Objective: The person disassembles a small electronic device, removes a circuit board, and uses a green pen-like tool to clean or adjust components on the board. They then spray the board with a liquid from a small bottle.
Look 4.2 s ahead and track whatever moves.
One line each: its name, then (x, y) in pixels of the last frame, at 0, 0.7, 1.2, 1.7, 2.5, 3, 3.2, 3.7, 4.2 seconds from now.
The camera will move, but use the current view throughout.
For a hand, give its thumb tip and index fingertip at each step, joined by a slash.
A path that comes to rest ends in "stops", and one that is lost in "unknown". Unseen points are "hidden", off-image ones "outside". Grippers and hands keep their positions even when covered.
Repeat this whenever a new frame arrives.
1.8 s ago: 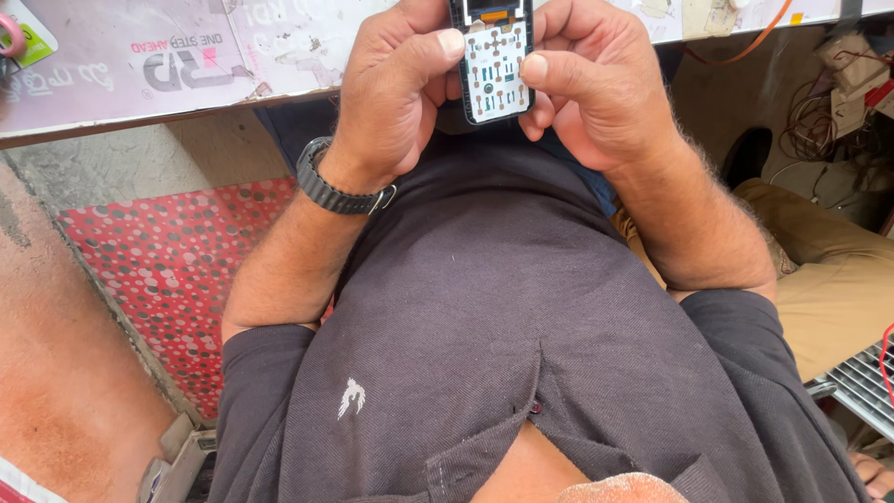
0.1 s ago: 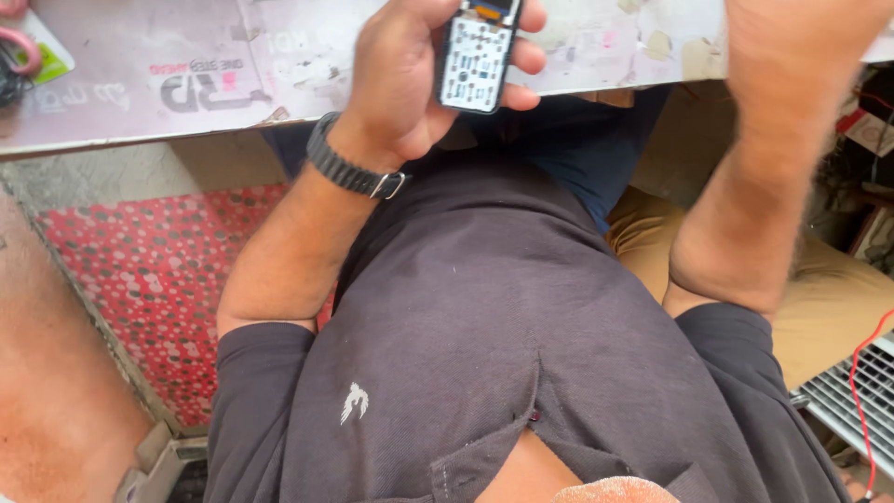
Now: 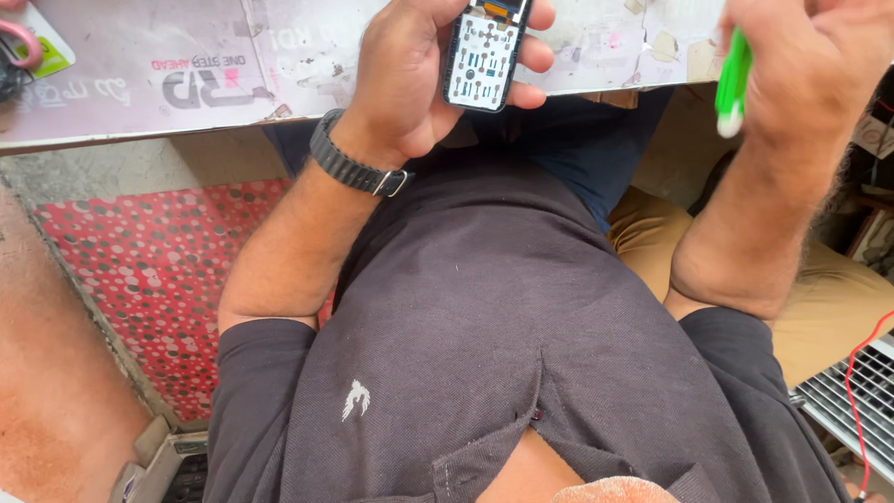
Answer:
black phone housing: (487, 38) (476, 73) (479, 65) (487, 66) (492, 68) (492, 63) (490, 61) (485, 54) (489, 31)
circuit board with white keypad: (482, 61) (473, 92) (475, 87) (483, 89) (482, 91) (482, 87) (480, 84) (476, 79) (486, 52)
green utility knife: (735, 70) (576, 139) (586, 114) (607, 97) (580, 135) (580, 129) (575, 129) (572, 141) (665, 8)
left hand: outside (449, 21)/(508, 34) (449, 13)/(509, 23) (459, 12)/(517, 25) (466, 23)/(522, 26) (470, 21)/(524, 20) (469, 19)/(523, 14) (463, 12)/(518, 4) outside
right hand: (752, 3)/(746, 20) (542, 121)/(555, 89) (546, 103)/(559, 68) (578, 92)/(585, 62) (538, 124)/(554, 100) (533, 122)/(548, 97) (524, 121)/(537, 101) (522, 116)/(534, 106) unknown

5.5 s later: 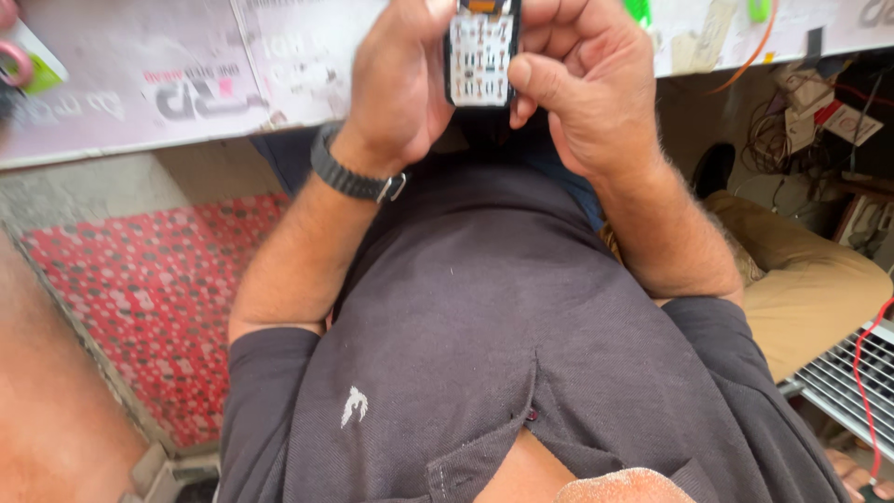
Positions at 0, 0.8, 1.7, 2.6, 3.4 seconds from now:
black phone housing: (482, 35) (509, 32) (514, 35) (494, 78) (493, 68)
circuit board with white keypad: (481, 59) (505, 82) (510, 99) (496, 86) (493, 74)
left hand: outside (502, 70)/outside (512, 82)/(517, 21) (478, 56)/(479, 50) (466, 34)/(459, 51)
right hand: (516, 63)/(522, 18) (538, 41)/outside (531, 74)/(563, 65) (530, 72)/(528, 72) (535, 60)/(531, 75)

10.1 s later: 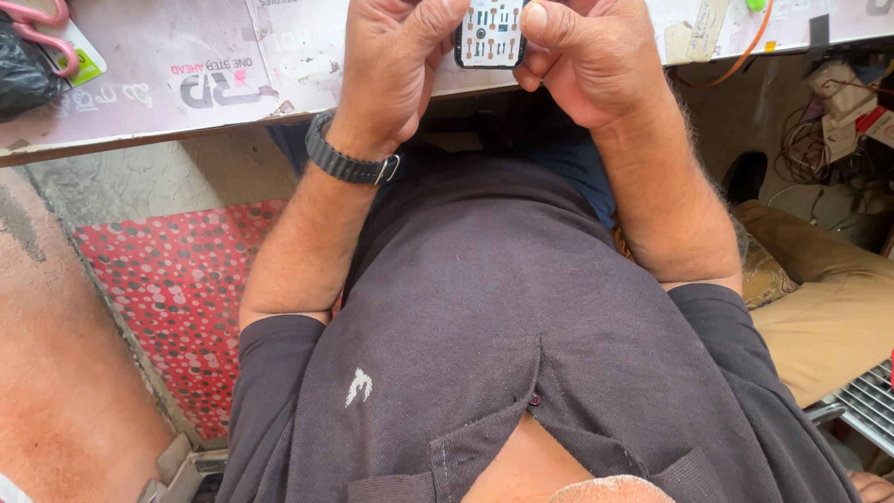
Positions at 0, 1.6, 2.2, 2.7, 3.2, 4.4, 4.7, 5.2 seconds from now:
black phone housing: (492, 25) (496, 47) (497, 33) (503, 27) (503, 21) (494, 21) (480, 18) (485, 15)
circuit board with white keypad: (492, 31) (496, 48) (495, 37) (503, 31) (503, 27) (498, 25) (504, 16) (504, 7)
left hand: outside/(465, 6) (461, 29)/(467, 19) (457, 8)/(471, 7) (464, 7)/outside (459, 7)/outside (456, 3)/outside (463, 3)/outside (476, 16)/(479, 3)
right hand: (537, 11)/(532, 23) (532, 27)/(534, 43) (528, 42)/(517, 10) (533, 34)/(527, 11) (532, 25)/(526, 16) (538, 10)/(533, 8) (482, 60)/outside (498, 42)/outside

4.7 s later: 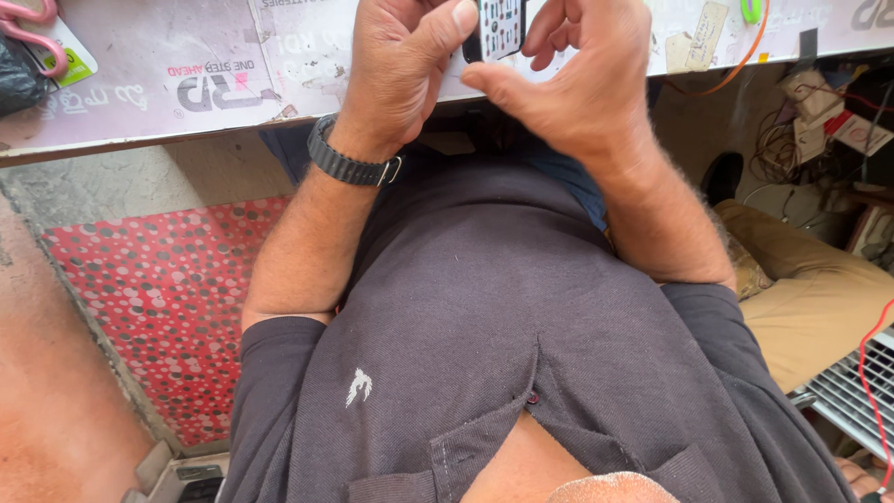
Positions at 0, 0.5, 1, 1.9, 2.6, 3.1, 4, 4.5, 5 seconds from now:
black phone housing: (478, 28) (483, 25) (482, 32) (488, 34) (485, 29) (489, 28) (504, 35) (505, 36) (496, 36)
circuit board with white keypad: (501, 27) (502, 18) (516, 20) (517, 22) (526, 19) (526, 20) (540, 25) (546, 28) (525, 38)
left hand: (462, 13)/outside (475, 26)/(477, 13) (475, 42)/(479, 19) (497, 55)/(492, 38) (499, 59)/(489, 42) (500, 59)/(488, 44) (511, 55)/(494, 40) (509, 51)/(492, 44) (497, 43)/(495, 20)
right hand: (478, 68)/(528, 8) (495, 51)/outside (511, 62)/outside (519, 76)/outside (530, 79)/outside (530, 81)/outside (547, 73)/(543, 6) (549, 72)/(554, 23) (501, 83)/(548, 1)

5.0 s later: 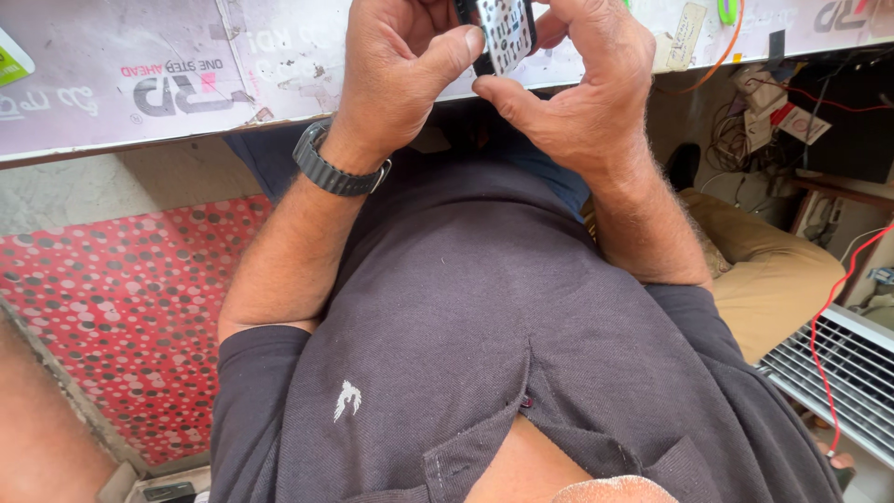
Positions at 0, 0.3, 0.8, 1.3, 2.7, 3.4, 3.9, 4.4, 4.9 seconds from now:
black phone housing: (475, 28) (469, 31) (539, 26) (533, 38) (475, 24) (456, 10) outside outside (447, 0)
circuit board with white keypad: (506, 31) (498, 37) (513, 38) (504, 50) (503, 37) (491, 20) (497, 11) (503, 9) (496, 14)
left hand: (476, 35)/(475, 11) (471, 30)/(469, 6) (493, 39)/outside (492, 49)/(496, 42) (481, 34)/outside (461, 19)/outside (463, 21)/outside (471, 17)/outside (458, 19)/outside
right hand: (480, 77)/outside (536, 57)/(543, 14) (564, 28)/(555, 16) (552, 41)/(549, 27) (536, 31)/(534, 11) (466, 60)/outside (469, 49)/outside (475, 49)/outside (477, 53)/outside

